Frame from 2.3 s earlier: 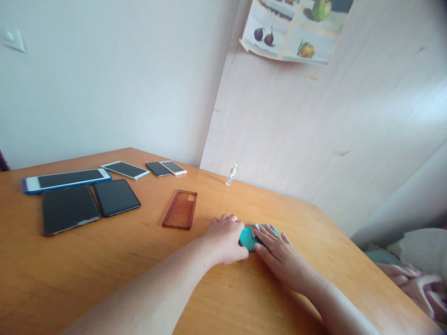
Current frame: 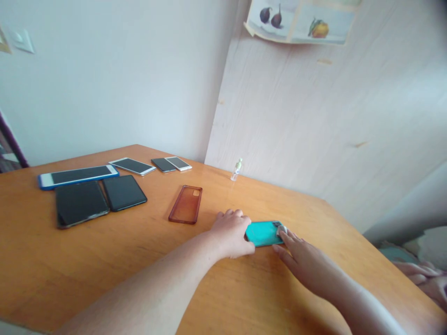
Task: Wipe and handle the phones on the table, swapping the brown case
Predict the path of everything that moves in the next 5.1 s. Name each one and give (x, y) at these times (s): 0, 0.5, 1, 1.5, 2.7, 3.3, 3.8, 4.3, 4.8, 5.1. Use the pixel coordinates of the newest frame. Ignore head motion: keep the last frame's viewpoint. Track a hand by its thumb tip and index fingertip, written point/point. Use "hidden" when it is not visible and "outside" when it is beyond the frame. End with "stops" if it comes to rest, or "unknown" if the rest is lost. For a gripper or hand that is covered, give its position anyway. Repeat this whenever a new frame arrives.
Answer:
small white wipe: (282, 230) (277, 229) (271, 225) (268, 221) (260, 225) (280, 222) (280, 226) (278, 227) (283, 225) (263, 230)
left hand: (254, 247)/(248, 233) (254, 247)/(248, 233) (253, 247)/(251, 225) (252, 247)/(251, 217) (254, 246)/(249, 232) (250, 244)/(252, 228) (249, 244)/(254, 227) (250, 242)/(252, 227) (250, 241)/(252, 228) (249, 239)/(251, 235)
right hand: (274, 250)/(274, 231) (272, 251)/(270, 232) (268, 244)/(264, 226) (268, 237)/(262, 222) (265, 242)/(260, 224) (272, 238)/(269, 223) (270, 243)/(270, 226) (267, 244)/(269, 229) (269, 242)/(273, 227) (257, 256)/(256, 230)

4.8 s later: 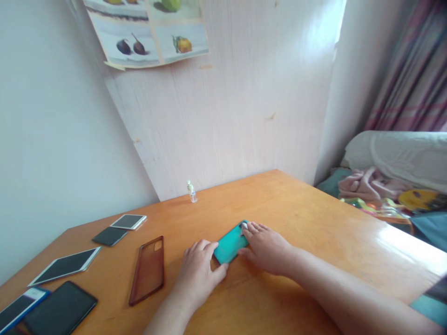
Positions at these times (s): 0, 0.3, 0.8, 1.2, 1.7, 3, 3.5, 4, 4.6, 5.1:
teal smartphone: (232, 243) (236, 241) (232, 239) (228, 235) (227, 235) (232, 239) stops
small white wipe: (244, 227) (227, 249) (244, 219) (235, 218) (236, 222) (241, 216) (241, 217) (232, 225) (235, 224) (243, 220)
left hand: (223, 265)/(222, 249) (222, 263)/(223, 256) (220, 255)/(220, 255) (217, 249)/(216, 256) (216, 248)/(217, 249) (218, 249)/(221, 247) (218, 249)/(221, 245) (219, 250)/(221, 250) (219, 249)/(220, 250) (215, 245)/(217, 243)
right hand: (237, 254)/(239, 232) (227, 282)/(223, 250) (248, 225)/(242, 228) (243, 223)/(233, 220) (240, 224)/(234, 223) (244, 216)/(238, 216) (244, 216)/(238, 215) (238, 227)/(230, 222) (240, 225)/(233, 221) (247, 217)/(247, 223)

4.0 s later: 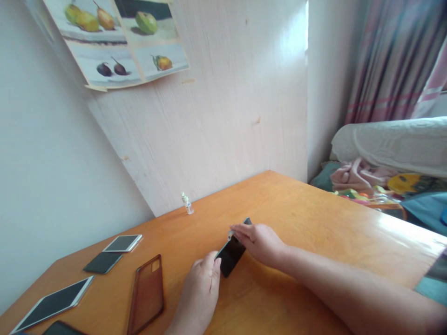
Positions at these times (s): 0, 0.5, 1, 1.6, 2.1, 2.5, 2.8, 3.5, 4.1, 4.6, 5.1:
small white wipe: (231, 234) (233, 231) (242, 226) (243, 233) (228, 248) (228, 247) (235, 237) (223, 250) (219, 265) (220, 279) (226, 274)
left hand: (219, 262)/(222, 261) (219, 261)/(222, 261) (215, 257)/(218, 254) (230, 281)/(218, 260) (231, 283)/(218, 272) (228, 282)/(214, 255) (231, 282)/(212, 249) (229, 282)/(211, 246) (228, 277)/(211, 245) (224, 277)/(211, 246) (230, 280)/(213, 247)
right hand: (236, 235)/(229, 230) (239, 232)/(231, 229) (245, 223)/(246, 229) (245, 230)/(243, 230) (234, 265)/(229, 257) (232, 273)/(227, 253) (236, 254)/(230, 243) (230, 274)/(220, 254) (229, 307)/(214, 273) (233, 332)/(216, 279) (235, 317)/(225, 273)

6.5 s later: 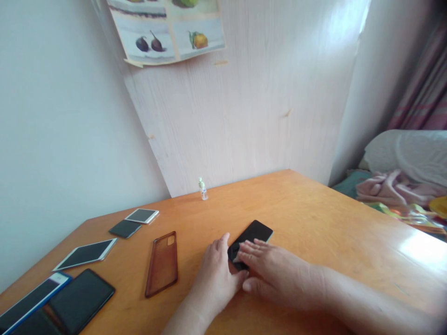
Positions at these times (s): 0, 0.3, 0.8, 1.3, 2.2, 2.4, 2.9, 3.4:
small white wipe: (238, 256) (255, 226) (249, 224) (253, 221) (232, 246) (254, 223) (259, 229) (260, 232)
right hand: (248, 286)/(237, 256) (255, 242)/(253, 230) (252, 239)/(247, 225) (255, 233)/(251, 223) (244, 263)/(231, 249) (254, 237)/(251, 225) (260, 248)/(258, 245) (263, 246)/(258, 238)

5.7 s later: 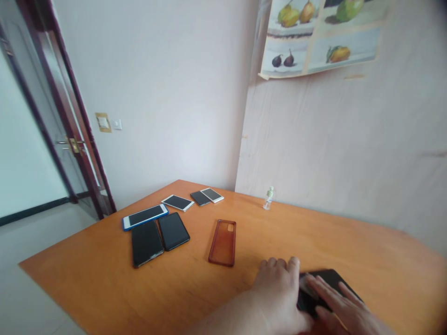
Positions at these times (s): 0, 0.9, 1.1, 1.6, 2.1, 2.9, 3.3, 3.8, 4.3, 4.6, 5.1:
teal smartphone: (325, 295) (324, 287) (319, 287) (317, 288) (318, 286) (322, 287) (320, 286) stops
small white wipe: (307, 283) (299, 274) (338, 259) (325, 266) (331, 274) (301, 280) (298, 273) (301, 277) (306, 281) (342, 276) (342, 282)
left hand: (315, 325)/(298, 267) (300, 303)/(293, 255) (300, 307)/(293, 254) (301, 306)/(294, 257) (302, 306)/(294, 258) (302, 303)/(293, 254) (298, 299)/(291, 251) (295, 297)/(291, 253) (298, 294)/(291, 254) (301, 300)/(293, 258) (299, 302)/(294, 260)
right hand: (320, 312)/(304, 285) (312, 300)/(294, 271) (339, 290)/(329, 271) (328, 272)/(329, 259) (335, 281)/(327, 281) (310, 290)/(300, 286) (305, 299)/(287, 277) (310, 312)/(292, 278) (313, 320)/(293, 283) (329, 297)/(329, 278) (336, 311)/(331, 290)

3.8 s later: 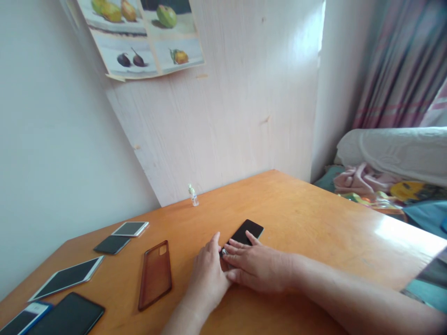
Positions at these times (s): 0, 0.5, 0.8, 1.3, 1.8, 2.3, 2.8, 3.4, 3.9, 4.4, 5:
small white wipe: (223, 251) (226, 252) (249, 226) (249, 230) (247, 227) (245, 223) (239, 222) (243, 224) (246, 223) (256, 225) (248, 230)
left hand: (230, 267)/(218, 235) (231, 263)/(218, 236) (233, 266)/(221, 238) (233, 268)/(222, 238) (230, 266)/(215, 231) (233, 264)/(211, 229) (233, 265)/(211, 229) (234, 265)/(214, 231) (233, 266)/(217, 234) (233, 268)/(220, 237) (233, 267)/(221, 237)
right hand: (233, 274)/(220, 257) (234, 278)/(221, 260) (246, 247)/(245, 232) (249, 254)/(247, 240) (230, 280)/(218, 259) (237, 236)/(240, 222) (236, 236)/(236, 224) (240, 242)/(238, 226) (244, 243)/(242, 227) (251, 245)/(251, 233) (249, 249)/(247, 241)

